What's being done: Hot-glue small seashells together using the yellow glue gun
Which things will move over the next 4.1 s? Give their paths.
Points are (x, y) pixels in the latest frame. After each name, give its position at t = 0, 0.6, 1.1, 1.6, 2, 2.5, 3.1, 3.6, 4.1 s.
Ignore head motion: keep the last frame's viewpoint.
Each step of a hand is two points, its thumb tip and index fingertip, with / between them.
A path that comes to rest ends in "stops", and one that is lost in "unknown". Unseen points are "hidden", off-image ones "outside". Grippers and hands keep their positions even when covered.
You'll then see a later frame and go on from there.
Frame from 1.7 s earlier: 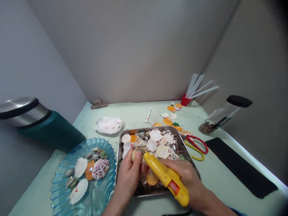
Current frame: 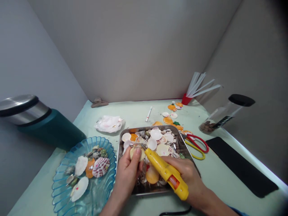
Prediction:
left hand: (142, 148)/(139, 157) (142, 149)/(141, 160) (146, 152)/(146, 160) (144, 151)/(143, 160) (142, 150)/(141, 160) (142, 150)/(141, 161) (144, 150)/(142, 159) (141, 148)/(140, 155) (141, 148)/(139, 157)

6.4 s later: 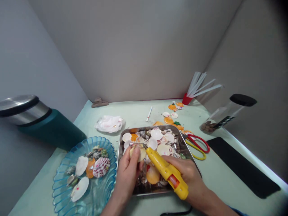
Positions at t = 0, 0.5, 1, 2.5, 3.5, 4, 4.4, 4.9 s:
right hand: (161, 176)/(159, 167) (161, 176)/(158, 164) (161, 175)/(158, 163) (159, 176)/(158, 160) (162, 174)/(157, 165) (161, 174)/(158, 168) (161, 176)/(158, 169) (161, 176)/(156, 165)

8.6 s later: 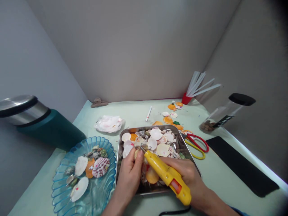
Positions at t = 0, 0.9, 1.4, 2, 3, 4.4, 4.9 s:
yellow glue gun: (168, 175) (173, 171) (167, 168) (170, 169) (167, 173) (168, 173) (168, 172)
right hand: (159, 179)/(154, 164) (162, 174)/(159, 166) (163, 173)/(159, 162) (162, 174)/(158, 163) (161, 176)/(157, 168) (162, 176)/(158, 166) (162, 175)/(159, 169)

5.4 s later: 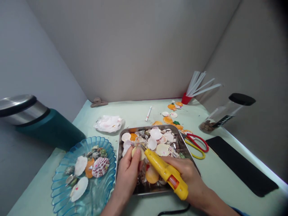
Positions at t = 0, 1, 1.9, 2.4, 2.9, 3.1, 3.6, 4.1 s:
left hand: (142, 149)/(142, 155) (142, 149)/(141, 156) (144, 152)/(142, 162) (144, 150)/(142, 159) (144, 150)/(142, 158) (144, 150)/(142, 157) (143, 149)/(139, 159) (144, 151)/(143, 159)

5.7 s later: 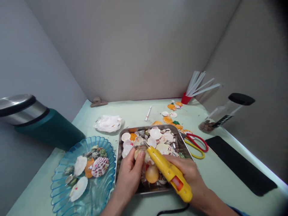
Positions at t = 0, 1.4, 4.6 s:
yellow glue gun: (170, 172) (167, 174) (156, 174)
right hand: (161, 175)/(157, 166) (159, 177)/(156, 169) (160, 158)/(157, 156)

